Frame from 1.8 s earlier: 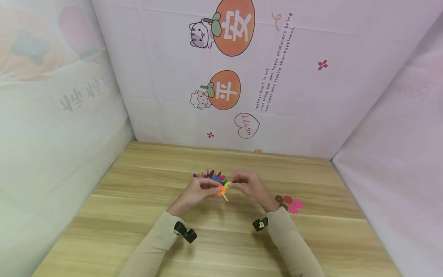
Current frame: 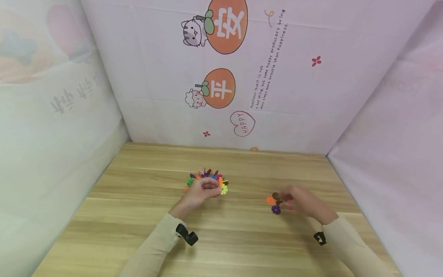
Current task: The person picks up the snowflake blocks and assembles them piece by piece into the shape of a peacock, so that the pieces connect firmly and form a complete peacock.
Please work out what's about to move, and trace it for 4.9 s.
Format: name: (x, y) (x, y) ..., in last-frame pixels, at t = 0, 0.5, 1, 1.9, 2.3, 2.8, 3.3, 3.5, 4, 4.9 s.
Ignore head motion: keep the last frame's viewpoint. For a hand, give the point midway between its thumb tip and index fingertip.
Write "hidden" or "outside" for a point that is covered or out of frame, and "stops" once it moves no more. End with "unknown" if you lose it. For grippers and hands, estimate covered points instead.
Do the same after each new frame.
orange and yellow snowflake block cluster: (223, 186) (222, 186) (222, 185) (221, 183) (220, 182) (220, 181) (219, 182) (219, 183) (220, 197) (224, 200)
purple snowflake block: (276, 209) (274, 208) (260, 200) (231, 185) (228, 185) (228, 185) (226, 185) (226, 185) (229, 195) (225, 192)
left hand: (225, 188) (225, 188) (225, 187) (223, 185) (223, 184) (222, 184) (221, 184) (221, 184) (218, 185) (228, 198)
right hand: (283, 204) (278, 211) (266, 201) (236, 187) (234, 188) (232, 188) (230, 188) (231, 187) (234, 195) (254, 191)

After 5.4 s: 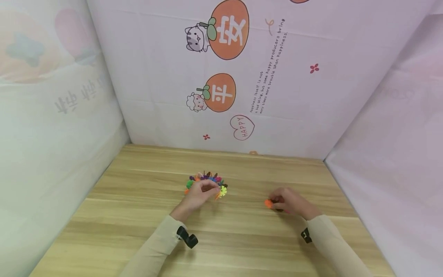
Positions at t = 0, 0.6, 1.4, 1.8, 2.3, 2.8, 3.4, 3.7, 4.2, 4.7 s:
orange and yellow snowflake block cluster: (221, 192) (221, 192) (219, 189) (220, 189) (220, 190) (218, 187) (222, 183) (223, 194) (231, 195) (230, 189)
orange snowflake block: (269, 203) (260, 198) (229, 183) (229, 185) (228, 186) (227, 185) (232, 188) (227, 204) (235, 207) (233, 201)
left hand: (225, 189) (224, 189) (222, 186) (222, 186) (222, 188) (220, 182) (222, 185) (223, 192) (213, 182) (198, 169)
right hand: (274, 204) (264, 200) (233, 186) (233, 187) (232, 189) (231, 189) (236, 191) (239, 195) (239, 200) (239, 194)

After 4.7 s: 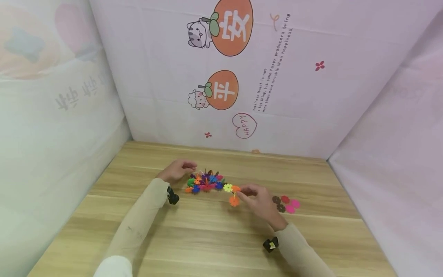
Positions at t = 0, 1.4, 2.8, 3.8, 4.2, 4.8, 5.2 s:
multicolored snowflake block peacock assembly: (206, 182) (219, 195) (231, 205) (224, 195) (219, 197) stops
orange and yellow snowflake block cluster: (232, 189) (227, 194) (237, 196) (241, 188) (233, 191) (230, 194) (230, 194)
orange snowflake block: (234, 202) (231, 207) (239, 209) (239, 200) (236, 205) stops
left hand: (199, 168) (213, 184) (227, 194) (222, 191) (217, 191) (220, 194) (219, 195)

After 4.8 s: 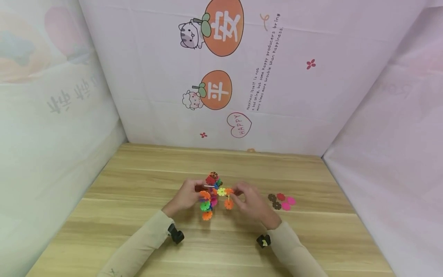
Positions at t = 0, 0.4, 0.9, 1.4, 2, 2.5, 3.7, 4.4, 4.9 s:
orange snowflake block: (229, 205) (230, 205) (231, 206) (230, 207) (230, 207) (231, 207) (228, 209) (236, 197) (230, 195)
left hand: (215, 193) (215, 194) (216, 194) (215, 194) (214, 194) (215, 194) (215, 195) (217, 188) (205, 187)
right hand: (233, 196) (234, 196) (235, 197) (234, 197) (234, 198) (235, 198) (233, 199) (234, 188) (227, 188)

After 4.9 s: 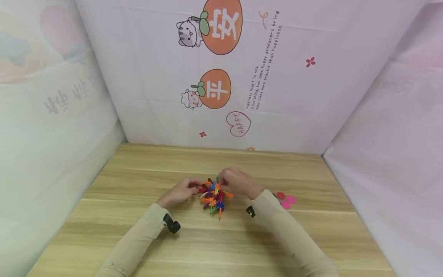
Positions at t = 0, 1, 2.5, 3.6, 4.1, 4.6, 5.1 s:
brown snowflake block: (276, 204) (276, 204) (278, 205) (270, 206) (242, 199) (224, 192) (224, 192)
pink snowflake block: (286, 205) (286, 205) (286, 206) (280, 199) (257, 194) (233, 191) (232, 190)
left hand: (205, 187) (206, 183) (281, 208) (274, 206) (246, 197) (226, 191) (227, 192)
right hand: (226, 188) (270, 184) (289, 208) (285, 203) (262, 196) (240, 193) (239, 192)

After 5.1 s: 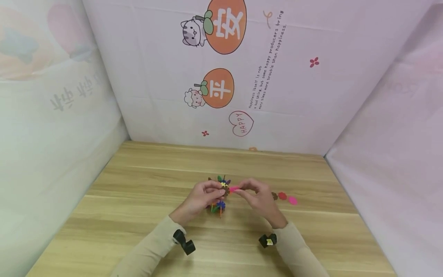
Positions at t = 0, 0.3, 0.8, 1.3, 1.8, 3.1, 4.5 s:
brown snowflake block: (226, 191) (227, 192) (228, 205) (220, 192) (215, 189) (219, 191) hidden
pink snowflake block: (234, 189) (233, 190) (234, 199) (225, 190) (216, 182) (217, 180) hidden
brown snowflake block: (274, 196) (274, 196) (274, 196) (274, 196) (272, 197) (230, 183) (230, 184)
left hand: (229, 191) (229, 192) (232, 204) (224, 191) (219, 186) (223, 187) (219, 182)
right hand: (241, 191) (239, 192) (240, 199) (279, 194) (277, 198) (236, 186) (237, 185)

